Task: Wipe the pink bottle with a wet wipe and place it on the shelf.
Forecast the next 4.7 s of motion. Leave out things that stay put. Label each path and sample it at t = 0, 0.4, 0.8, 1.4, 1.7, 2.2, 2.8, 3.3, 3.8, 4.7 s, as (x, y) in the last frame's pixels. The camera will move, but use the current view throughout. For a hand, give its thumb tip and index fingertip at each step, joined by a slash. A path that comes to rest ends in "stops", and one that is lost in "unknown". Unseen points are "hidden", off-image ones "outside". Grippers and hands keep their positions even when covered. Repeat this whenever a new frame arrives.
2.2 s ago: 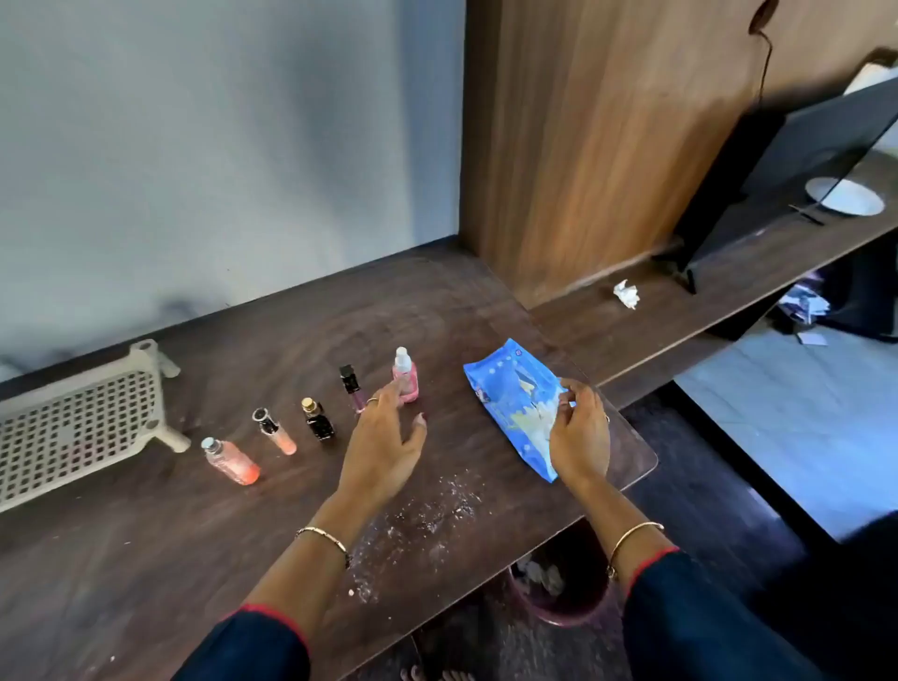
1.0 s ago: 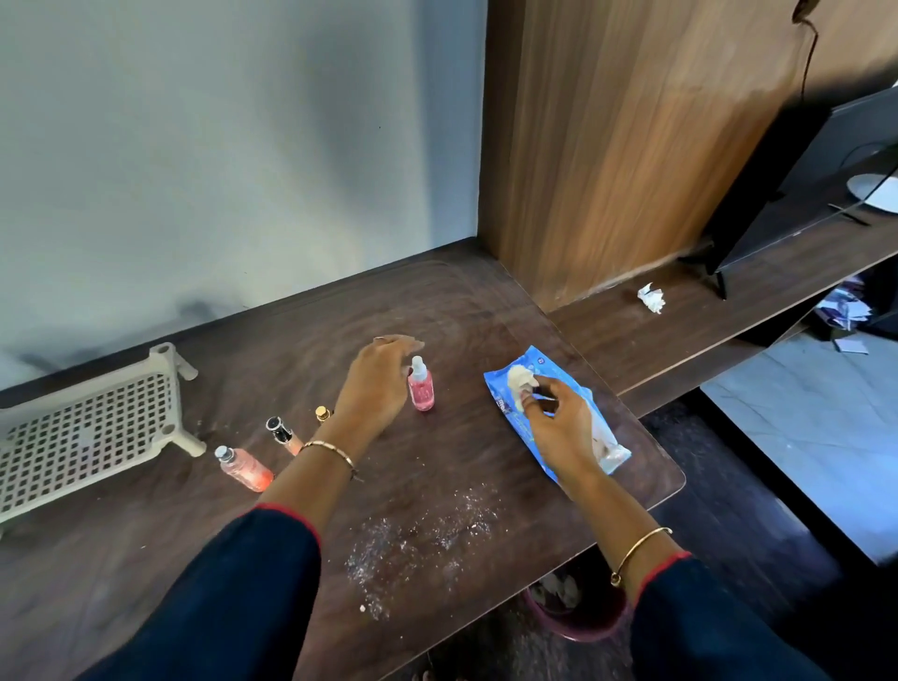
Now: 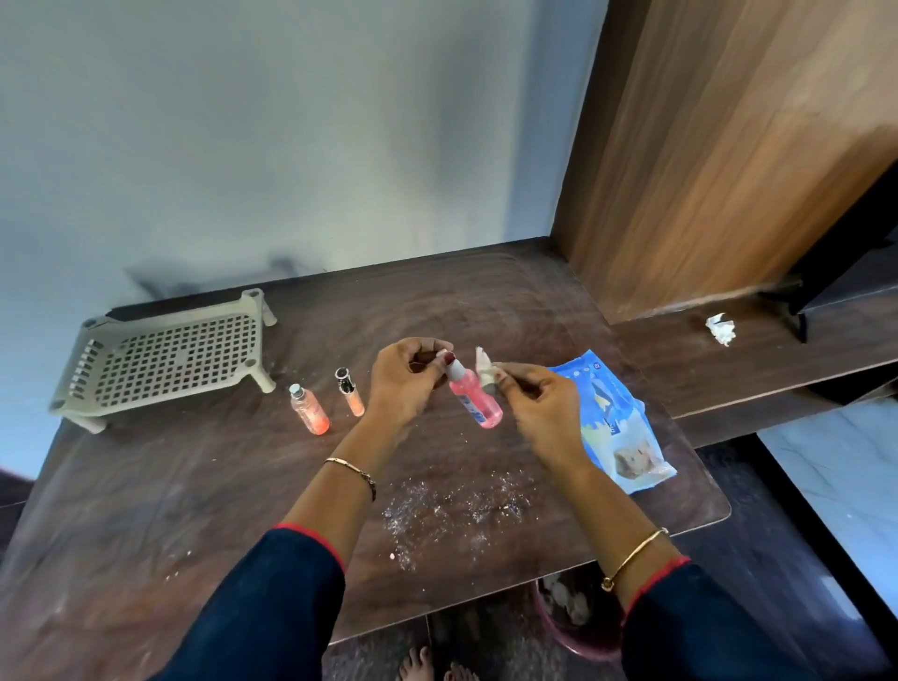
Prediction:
pink spray bottle with white cap: (474, 393) (453, 395) (447, 407) (441, 448) (428, 465) (430, 506) (446, 547) (447, 551) (441, 549) (439, 565)
white wet wipe: (485, 368) (487, 404) (466, 387) (476, 443) (443, 445) (442, 481) (482, 490) (458, 496) (450, 519) (439, 542)
left hand: (448, 358)/(451, 351) (418, 358)/(420, 353) (423, 362)/(424, 356) (413, 403)/(418, 393) (415, 421)/(424, 414) (424, 465)/(431, 450) (441, 493)/(446, 485) (449, 495)/(447, 482) (437, 492)/(441, 495) (450, 519)/(440, 507)
right hand: (498, 375)/(491, 367) (485, 418)/(489, 418) (470, 413)/(469, 394) (472, 465)/(477, 454) (440, 449)/(447, 445) (424, 498)/(446, 484) (478, 490)/(492, 476) (444, 515)/(456, 478) (432, 528)/(460, 509) (421, 537)/(443, 513)

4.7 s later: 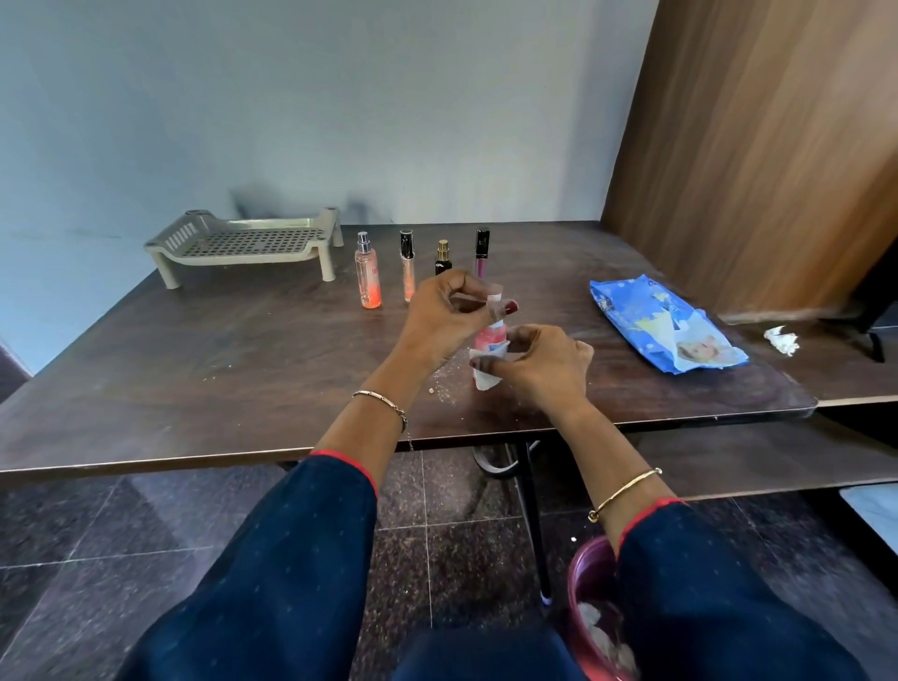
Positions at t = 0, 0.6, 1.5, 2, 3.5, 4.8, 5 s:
pink spray bottle with white cap: (491, 341) (481, 349) (479, 353) (481, 345) (476, 345) (474, 341) (466, 343)
white wet wipe: (485, 369) (488, 320) (481, 331) (490, 373) (496, 357) (483, 378) (481, 368)
left hand: (505, 309)/(496, 298) (484, 307)/(491, 298) (483, 306)/(488, 297) (479, 307)/(482, 297) (486, 315)/(489, 294) (482, 310)/(487, 293) (464, 311)/(482, 295)
right hand: (469, 351)/(492, 345) (471, 334)/(489, 301) (461, 349)/(476, 339) (479, 395)/(478, 359) (465, 370)/(480, 359) (466, 365)/(474, 327) (489, 374)/(482, 336)

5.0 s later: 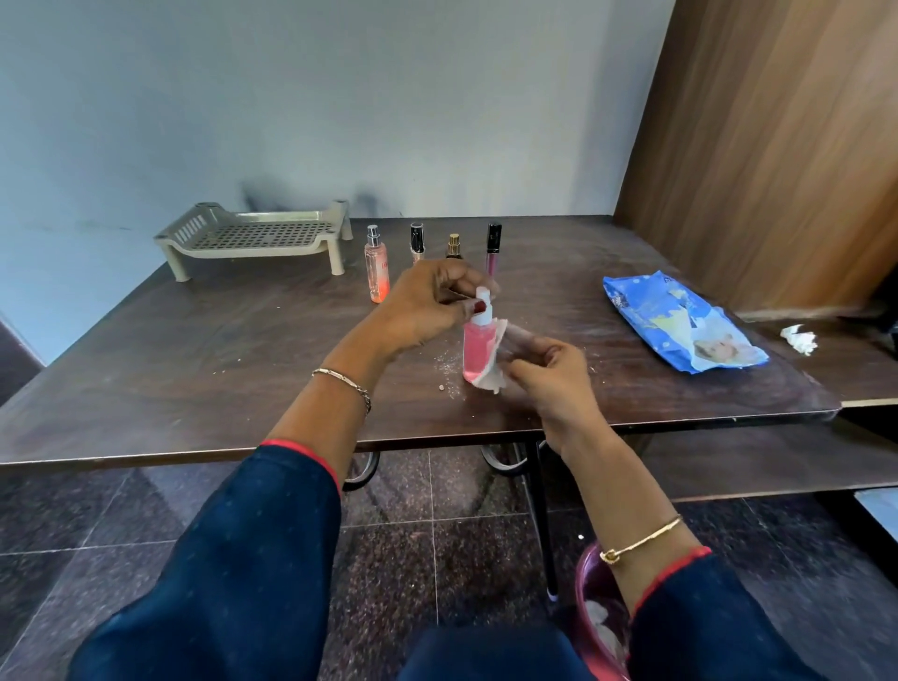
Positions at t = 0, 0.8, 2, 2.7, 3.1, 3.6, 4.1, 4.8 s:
pink spray bottle with white cap: (478, 340) (478, 343) (473, 319) (488, 296) (510, 284) (498, 277) (513, 299) (514, 290)
white wet wipe: (492, 365) (494, 362) (473, 308) (519, 349) (512, 345) (595, 301) (525, 280) (538, 278)
left hand: (476, 307)/(495, 291) (473, 312)/(499, 294) (472, 268)/(466, 261) (467, 237)/(459, 238) (527, 298)/(508, 255) (515, 302)/(503, 288) (531, 322)/(514, 307) (534, 308)/(527, 298)
right hand: (501, 371)/(494, 333) (491, 363)/(506, 322) (452, 318)/(454, 314) (549, 315)/(509, 323) (526, 299)/(489, 298) (566, 270)/(565, 294) (546, 295)/(529, 277) (535, 269)/(528, 259)

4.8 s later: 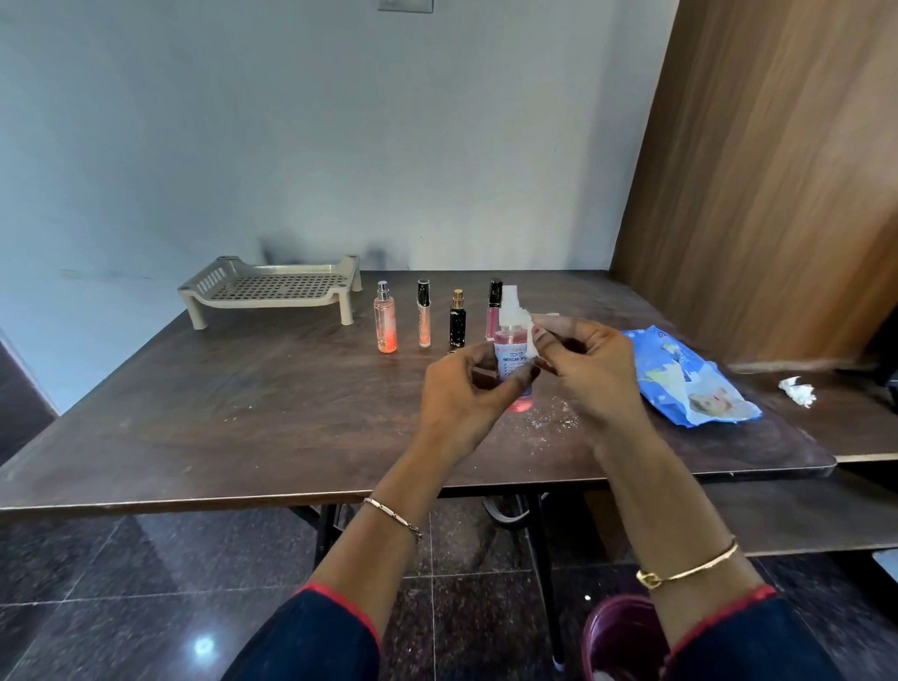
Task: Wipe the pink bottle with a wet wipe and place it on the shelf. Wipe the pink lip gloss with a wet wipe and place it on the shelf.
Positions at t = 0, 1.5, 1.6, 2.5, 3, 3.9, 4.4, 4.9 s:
pink spray bottle with white cap: (514, 348) (512, 357) (522, 356) (541, 315) (493, 281) (307, 256) (313, 265) (313, 267)
white wet wipe: (536, 337) (521, 330) (537, 318) (613, 307) (528, 292) (402, 275) (417, 280) (475, 306)
left hand: (533, 365)/(527, 356) (528, 373)/(513, 360) (537, 375)/(522, 360) (551, 327)/(534, 312) (504, 290)/(491, 279) (320, 265)/(304, 263) (326, 273)/(311, 273) (426, 224)/(422, 219)
right hand: (534, 329)/(526, 319) (543, 355)/(518, 324) (564, 331)/(545, 302) (613, 305)/(609, 300) (530, 292)/(529, 284) (409, 271)/(405, 260) (421, 273)/(420, 267) (481, 303)/(482, 296)

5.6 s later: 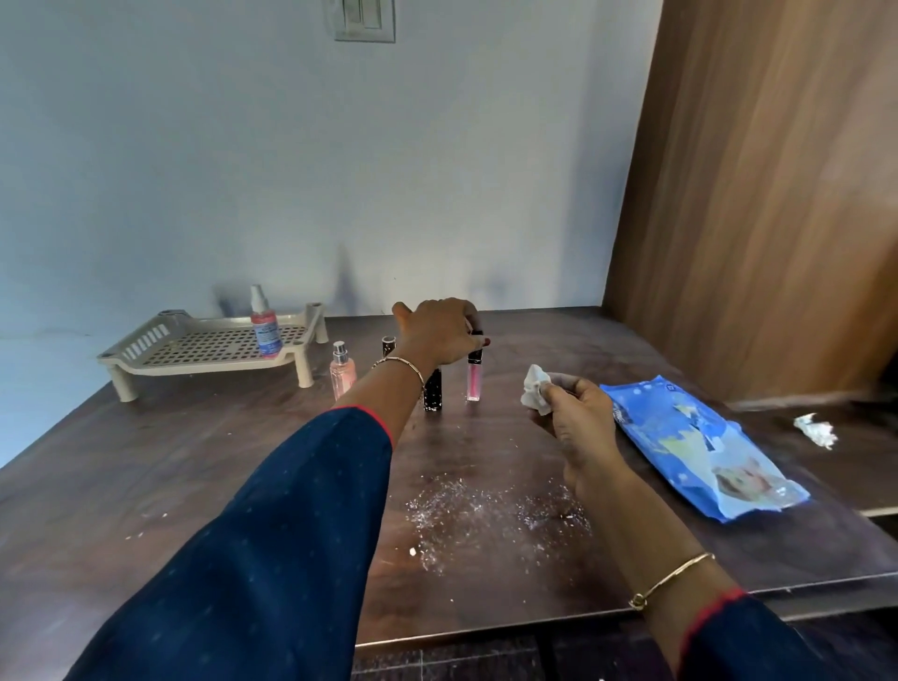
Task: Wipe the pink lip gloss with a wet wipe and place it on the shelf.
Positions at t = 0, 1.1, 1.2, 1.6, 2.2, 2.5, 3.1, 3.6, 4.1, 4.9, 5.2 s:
white wet wipe: (536, 389) (415, 415) (398, 432) (420, 432) (444, 459) (403, 445) (392, 455) (394, 439) (400, 439) (400, 434) (399, 494)
pink lip gloss with black cap: (474, 368) (392, 494) (391, 495) (396, 494) (400, 484) (396, 490) (395, 491) (394, 486) (394, 489) (396, 483) (395, 475)
left hand: (488, 333)/(478, 329) (414, 437)/(393, 414) (415, 440)/(395, 409) (425, 448)/(415, 423) (423, 410)/(407, 430) (423, 426)/(405, 430) (414, 421)/(393, 427) (402, 426)/(393, 426) (412, 422)/(392, 424) (401, 420)/(412, 416) (407, 419)/(410, 415)
right hand: (541, 383)/(543, 377) (430, 419)/(401, 403) (426, 431)/(390, 423) (424, 434)/(401, 432) (439, 466)/(436, 452) (415, 452)/(408, 441) (407, 467)/(401, 457) (413, 447)/(408, 447) (426, 453)/(411, 444) (425, 451)/(403, 436) (421, 509)/(411, 499)

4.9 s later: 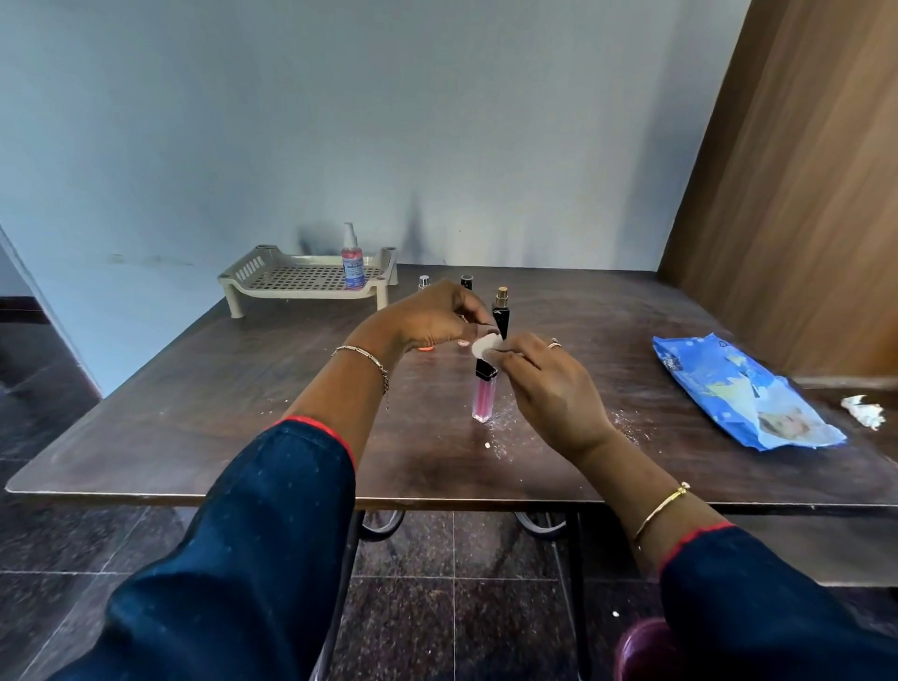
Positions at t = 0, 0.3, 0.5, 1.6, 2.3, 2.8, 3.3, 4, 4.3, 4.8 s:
white wet wipe: (487, 347) (482, 396) (483, 386) (493, 367) (492, 360) (486, 366) (487, 378) (485, 404) (491, 371) (463, 353)
pink lip gloss with black cap: (484, 383) (485, 375) (484, 379) (480, 382) (479, 384) (480, 388) (481, 388) (484, 381) (469, 386) (453, 385)
left hand: (487, 337)/(496, 335) (493, 336)/(495, 333) (492, 336)/(494, 334) (488, 321)/(485, 320) (497, 321)/(478, 347) (506, 332)/(481, 342) (491, 342)/(484, 336) (490, 345)/(493, 343) (478, 351)/(499, 339) (438, 347)/(458, 334)
right hand: (507, 363)/(491, 348) (501, 408)/(489, 403) (510, 392)/(493, 392) (500, 374)/(497, 368) (489, 359)/(498, 349) (475, 372)/(493, 370) (471, 391)/(490, 379) (472, 407)/(495, 411) (476, 386)/(473, 373) (467, 361)/(450, 356)

